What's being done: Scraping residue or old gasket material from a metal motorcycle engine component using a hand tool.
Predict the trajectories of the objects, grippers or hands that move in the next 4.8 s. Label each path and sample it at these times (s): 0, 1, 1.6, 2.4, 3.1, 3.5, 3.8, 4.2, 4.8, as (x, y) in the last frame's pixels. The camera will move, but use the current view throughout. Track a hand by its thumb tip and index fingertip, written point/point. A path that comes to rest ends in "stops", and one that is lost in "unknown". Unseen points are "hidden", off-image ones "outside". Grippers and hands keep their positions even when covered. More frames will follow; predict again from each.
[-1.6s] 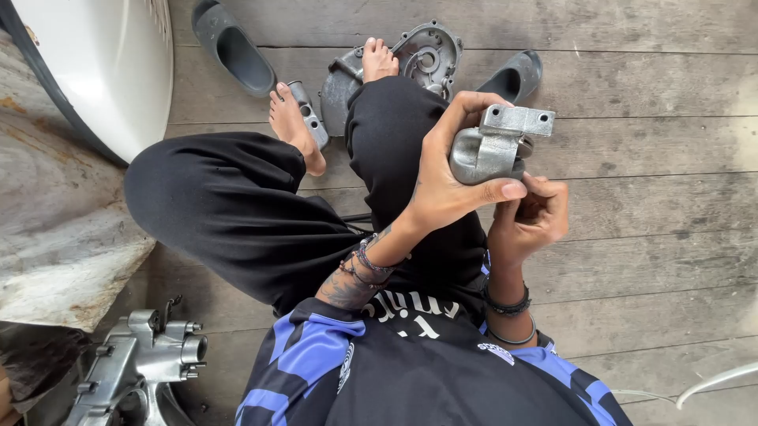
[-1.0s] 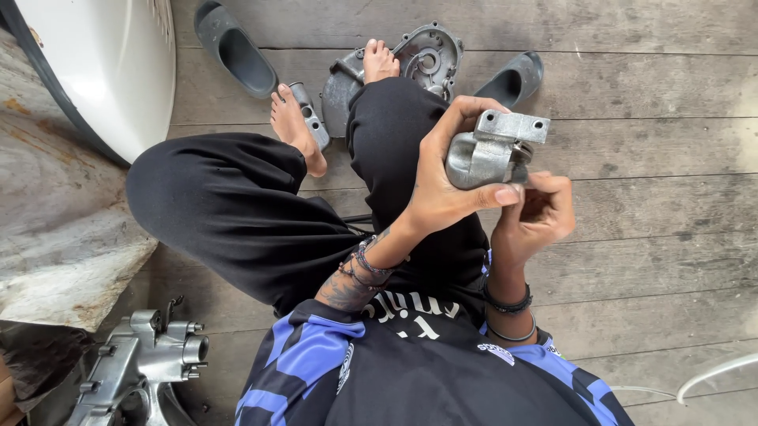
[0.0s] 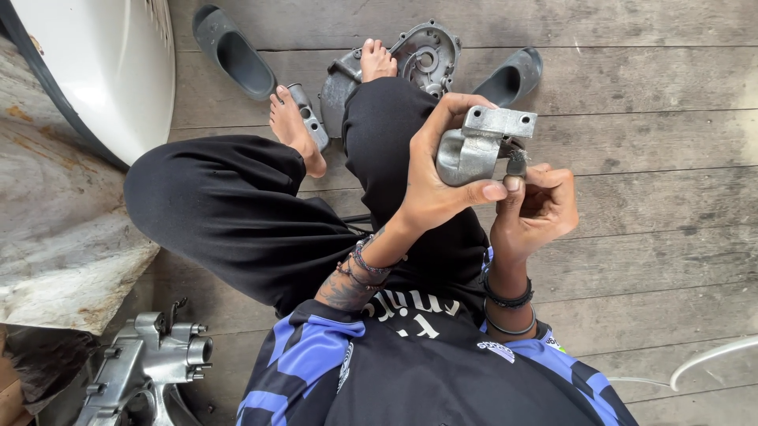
silver metal engine housing: (480, 146) (478, 146) (480, 145) (481, 145) (490, 169) stops
black-handled wire brush: (516, 172) (519, 172) (524, 174) (527, 174) (520, 212) (525, 213) (512, 211) (512, 214) (505, 211)
left hand: (504, 194)/(490, 112) (501, 191)/(489, 110) (508, 189)/(493, 109) (507, 187)/(493, 107) (500, 187)/(514, 137) (497, 171)/(512, 128) (495, 172)/(512, 131) (496, 173)/(514, 133) (493, 158)/(518, 126)
right hand: (520, 173)/(523, 177) (527, 174)/(524, 177) (529, 175)/(526, 179) (533, 180)/(529, 181) (502, 195)/(507, 198) (504, 188)/(513, 190) (498, 201)/(506, 208) (493, 201)/(502, 209) (496, 207)/(504, 215)

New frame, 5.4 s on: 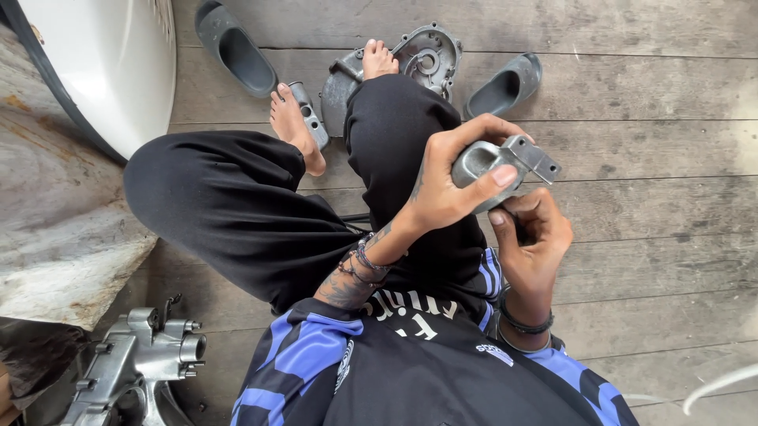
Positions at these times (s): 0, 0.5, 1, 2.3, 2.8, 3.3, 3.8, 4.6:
silver metal engine housing: (497, 169) (490, 165) (489, 160) (476, 158) (475, 157) (475, 160) (482, 162) (459, 170)
black-handled wire brush: (514, 218) (495, 216) (498, 209) (486, 211) (489, 207) (497, 198) (496, 204) (507, 188)
left hand: (515, 173)/(530, 138) (493, 157)/(521, 133) (493, 157)/(520, 126) (464, 153)/(500, 122) (451, 147)/(491, 117) (459, 151)/(495, 121) (476, 157)/(507, 129) (467, 164)/(486, 134)

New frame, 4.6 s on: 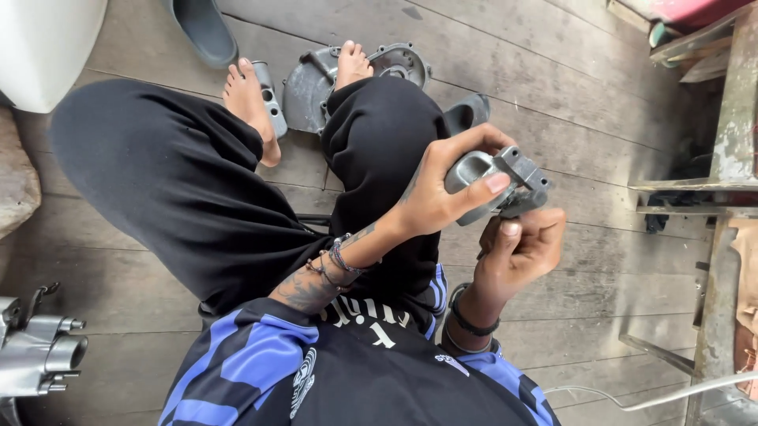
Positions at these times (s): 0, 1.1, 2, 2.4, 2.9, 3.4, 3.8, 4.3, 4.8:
silver metal engine housing: (493, 183) (505, 168) (504, 150) (557, 121) (509, 113) (491, 103) (486, 104) (485, 98) (483, 108)
black-handled wire brush: (516, 209) (483, 228) (488, 224) (511, 213) (567, 180) (517, 185) (504, 175) (517, 175) (512, 180)
left hand: (508, 180)/(522, 156) (518, 165)/(535, 142) (521, 97)/(540, 123) (609, 79)/(564, 104) (549, 80)/(523, 101) (540, 64)/(486, 68) (497, 107)/(488, 95) (510, 88)/(489, 71) (504, 105)/(505, 87)
right hand: (520, 223)/(514, 221) (486, 239)/(486, 244) (493, 239)/(482, 239) (511, 226)/(500, 224) (590, 186)/(548, 165) (469, 189)/(495, 171) (441, 170)/(481, 159) (458, 163)/(495, 156) (453, 180)/(486, 171)

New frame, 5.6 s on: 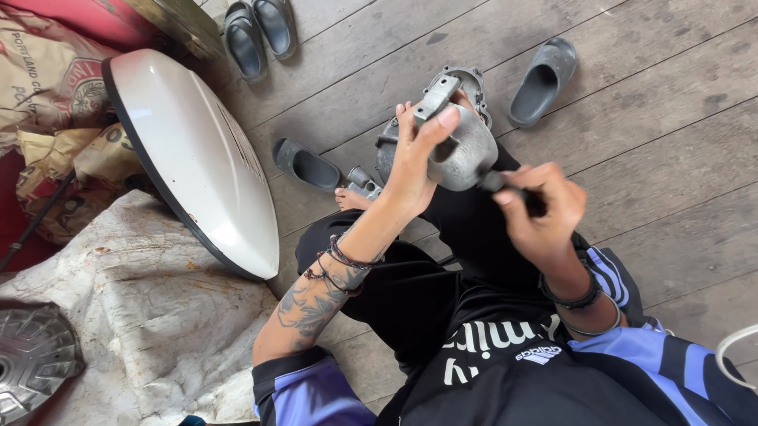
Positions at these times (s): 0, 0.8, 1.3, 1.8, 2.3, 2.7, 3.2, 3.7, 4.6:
silver metal engine housing: (457, 140) (477, 160) (497, 173) (510, 179) (519, 187) (517, 188) (512, 183) (493, 164) (490, 131)
black-handled wire brush: (516, 191) (527, 208) (553, 202) (583, 193) (610, 171) (635, 135) (592, 183) (582, 189) (540, 184)
left hand: (462, 115)/(465, 126) (485, 153)/(504, 137) (498, 171)/(521, 158) (507, 182)/(521, 165) (514, 183)/(511, 183) (516, 174)/(514, 182) (505, 164)/(497, 181) (471, 129)/(505, 128) (493, 92)/(526, 108)
right hand: (495, 191)/(509, 179) (506, 210)/(516, 202) (540, 199)/(546, 191) (557, 197)/(575, 185) (540, 211)/(536, 191) (554, 185)/(590, 166) (531, 219)/(561, 198) (530, 210)/(558, 196) (506, 189)/(534, 175)

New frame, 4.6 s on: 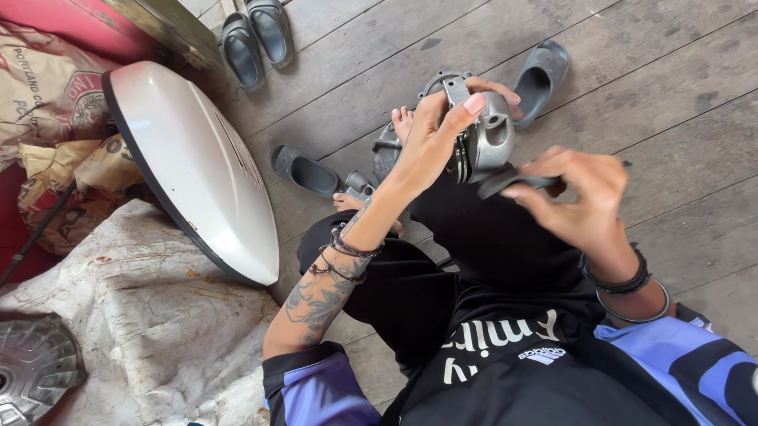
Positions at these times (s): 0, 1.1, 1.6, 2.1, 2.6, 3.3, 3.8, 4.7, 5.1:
silver metal engine housing: (481, 130) (476, 122) (472, 118) (469, 116) (445, 128) (437, 135) (431, 141) (438, 136) (436, 132)
black-handled wire brush: (533, 182) (542, 166) (533, 171) (532, 173) (525, 173) (523, 141) (506, 180) (508, 170) (520, 158)
left hand: (482, 92)/(516, 107) (463, 67)/(511, 100) (448, 56)/(505, 92) (437, 48)/(501, 88) (407, 73)/(472, 94) (413, 70)/(469, 107) (403, 108)/(464, 112) (415, 91)/(467, 125) (406, 87)/(457, 112)
right hand: (500, 188)/(527, 174) (499, 169)/(532, 164) (481, 177)/(512, 174) (478, 181)/(504, 176) (477, 182)/(499, 172) (513, 145)/(526, 130) (480, 180)/(497, 173) (470, 191)/(488, 176) (478, 179)/(496, 163)

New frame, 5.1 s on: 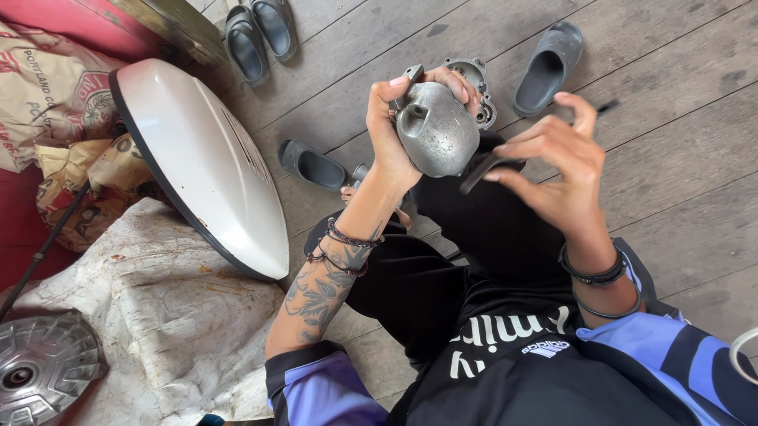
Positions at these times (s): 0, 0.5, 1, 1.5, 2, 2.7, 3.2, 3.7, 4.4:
silver metal engine housing: (436, 127) (436, 126) (438, 126) (445, 132) (461, 127) (470, 131) stops
black-handled wire brush: (526, 150) (519, 157) (533, 144) (511, 170) (512, 177) (523, 179) (543, 150) (542, 159) (532, 166)
left hand: (404, 80)/(458, 105) (405, 80)/(461, 110) (408, 81)/(461, 108) (420, 91)/(475, 119) (445, 77)/(488, 99) (465, 99)/(502, 102) (475, 107)/(508, 101) (469, 98)/(510, 100) (462, 89)/(509, 98)
right hand: (482, 173)/(500, 156) (472, 182)/(491, 168) (491, 164)/(513, 151) (479, 188)/(497, 174) (479, 182)/(499, 176) (491, 184)/(515, 178) (518, 151)/(538, 147) (508, 154)/(523, 151) (502, 163)/(520, 160)

